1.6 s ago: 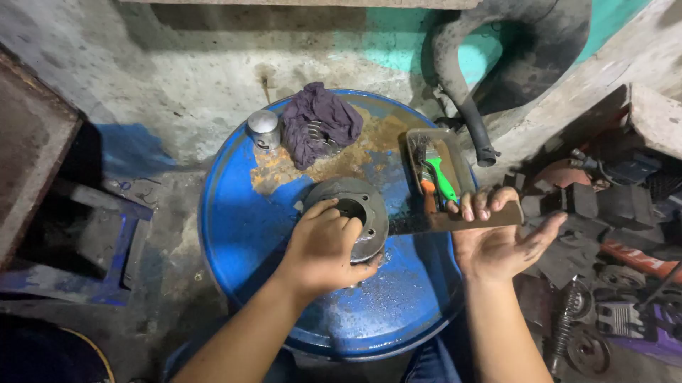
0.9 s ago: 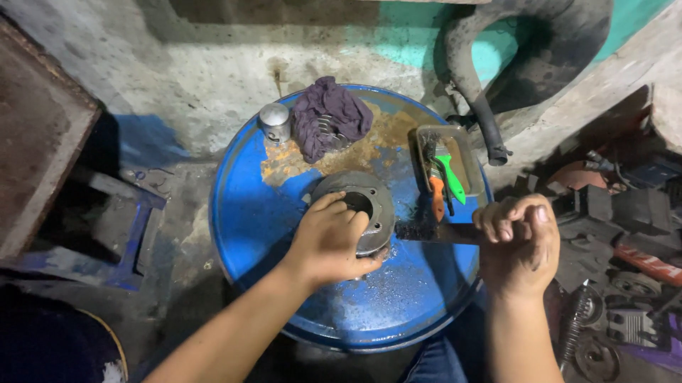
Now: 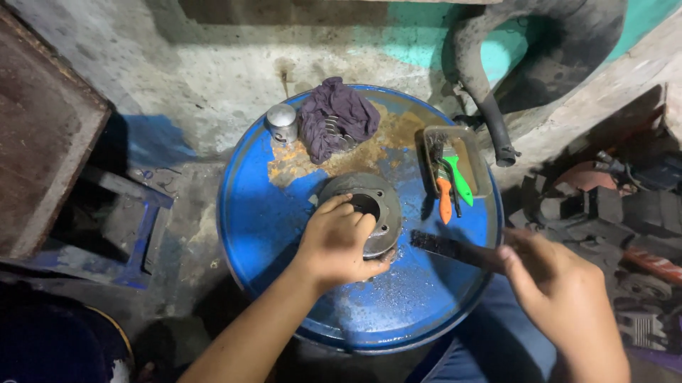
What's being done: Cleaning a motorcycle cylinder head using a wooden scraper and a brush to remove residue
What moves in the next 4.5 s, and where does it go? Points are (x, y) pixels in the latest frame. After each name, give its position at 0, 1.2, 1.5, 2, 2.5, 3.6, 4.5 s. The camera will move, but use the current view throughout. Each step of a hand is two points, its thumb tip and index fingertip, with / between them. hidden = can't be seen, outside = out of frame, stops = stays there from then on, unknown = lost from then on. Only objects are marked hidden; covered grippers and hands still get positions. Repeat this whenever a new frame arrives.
wooden-handled wire brush: (474, 254) (410, 212) (393, 196) (388, 194) (416, 229) (409, 223) (397, 201)
right hand: (507, 256)/(508, 237) (423, 241)/(410, 213) (410, 224)/(395, 201) (401, 222)/(387, 197) (435, 275)/(422, 230) (424, 258)/(411, 224) (407, 233)/(398, 201)

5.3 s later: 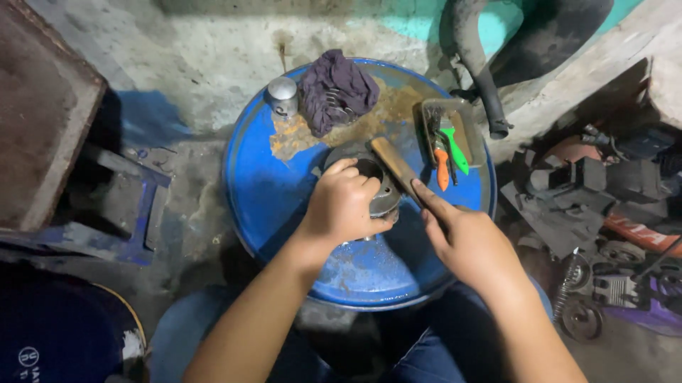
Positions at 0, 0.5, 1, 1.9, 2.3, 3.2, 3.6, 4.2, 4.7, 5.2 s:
wooden-handled wire brush: (413, 186) (413, 189) (408, 177) (483, 156) (472, 146) (403, 182) (397, 174) (395, 172) (398, 185) (412, 213)
left hand: (394, 209)/(368, 197) (393, 214)/(366, 202) (397, 209)/(369, 196) (401, 212)/(372, 200) (403, 211)/(372, 200) (399, 220)/(371, 201) (397, 226)/(372, 204) (388, 222)/(372, 202) (388, 220)/(372, 201) (393, 217)/(371, 205)
right hand: (426, 219)/(415, 193) (426, 226)/(416, 187) (423, 213)/(413, 176) (480, 178)/(484, 155) (470, 173)/(477, 149) (411, 206)/(400, 174) (396, 195)/(392, 167) (391, 191)/(387, 163) (395, 207)/(393, 175) (408, 239)/(409, 196)

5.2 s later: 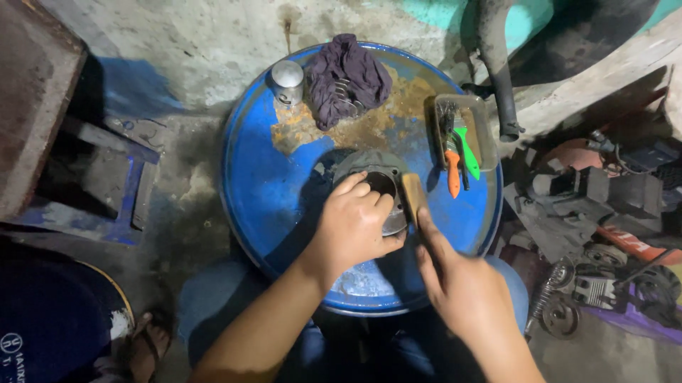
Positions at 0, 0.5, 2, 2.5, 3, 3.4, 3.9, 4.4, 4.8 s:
wooden-handled wire brush: (424, 229) (419, 226) (418, 203) (423, 228) (416, 201) (414, 184) (421, 229) (421, 227) (408, 180)
right hand: (419, 256)/(422, 209) (418, 256)/(415, 213) (415, 228)/(413, 186) (417, 254)/(419, 206) (414, 227)/(412, 185) (408, 202)/(406, 166) (413, 253)/(416, 205) (418, 255)/(415, 208) (403, 195)/(400, 159)

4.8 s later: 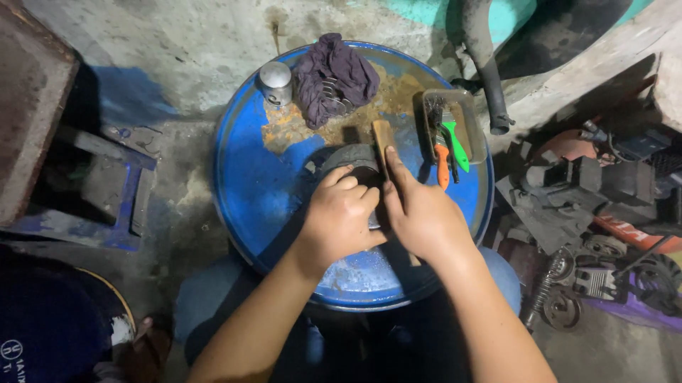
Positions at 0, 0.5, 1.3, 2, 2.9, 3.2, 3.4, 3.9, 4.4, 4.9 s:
wooden-handled wire brush: (393, 172) (404, 196) (392, 169) (392, 168) (398, 189) (408, 219) (392, 174) (408, 208) (409, 221) (395, 184)
right hand: (388, 187)/(385, 152) (400, 220)/(398, 178) (388, 184)/(385, 149) (387, 179)/(383, 149) (396, 210)/(391, 173) (404, 242)/(404, 194) (387, 191)/(384, 156) (404, 230)/(400, 188) (406, 246)/(405, 197) (391, 208)/(386, 168)

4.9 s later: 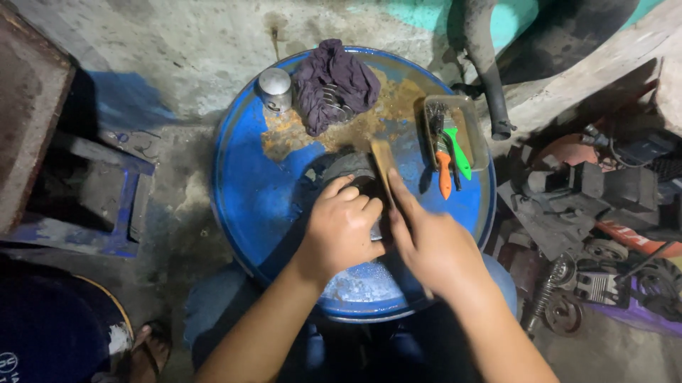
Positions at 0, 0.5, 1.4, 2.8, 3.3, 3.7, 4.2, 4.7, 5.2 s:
wooden-handled wire brush: (397, 195) (393, 180) (399, 192) (391, 179) (402, 201) (408, 229) (393, 182) (410, 211) (419, 242)
right hand: (394, 219)/(388, 177) (391, 198)/(384, 163) (393, 214)/(388, 175) (390, 196)/(382, 162) (398, 223)/(392, 182) (403, 252)/(403, 203) (390, 203)/(386, 167) (409, 237)/(398, 198) (416, 269)/(413, 219)

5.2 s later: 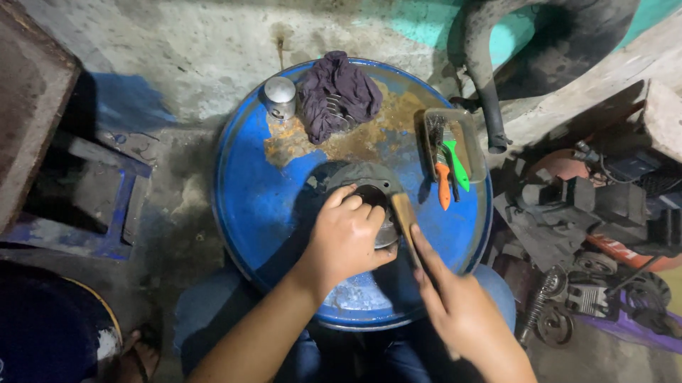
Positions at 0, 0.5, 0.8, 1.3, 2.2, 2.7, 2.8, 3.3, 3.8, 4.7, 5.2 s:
wooden-handled wire brush: (420, 250) (400, 189) (423, 244) (411, 212) (421, 247) (405, 212) (414, 239) (395, 191) (405, 217) (395, 194) (408, 224)
right hand: (418, 276)/(414, 227) (395, 207)/(389, 172) (424, 270)/(415, 225) (410, 238)/(402, 196) (420, 272)/(414, 225) (401, 237)/(394, 194) (413, 266)/(409, 216) (393, 206)/(387, 165) (400, 238)/(399, 193) (391, 210)/(388, 168) (404, 244)/(403, 198)

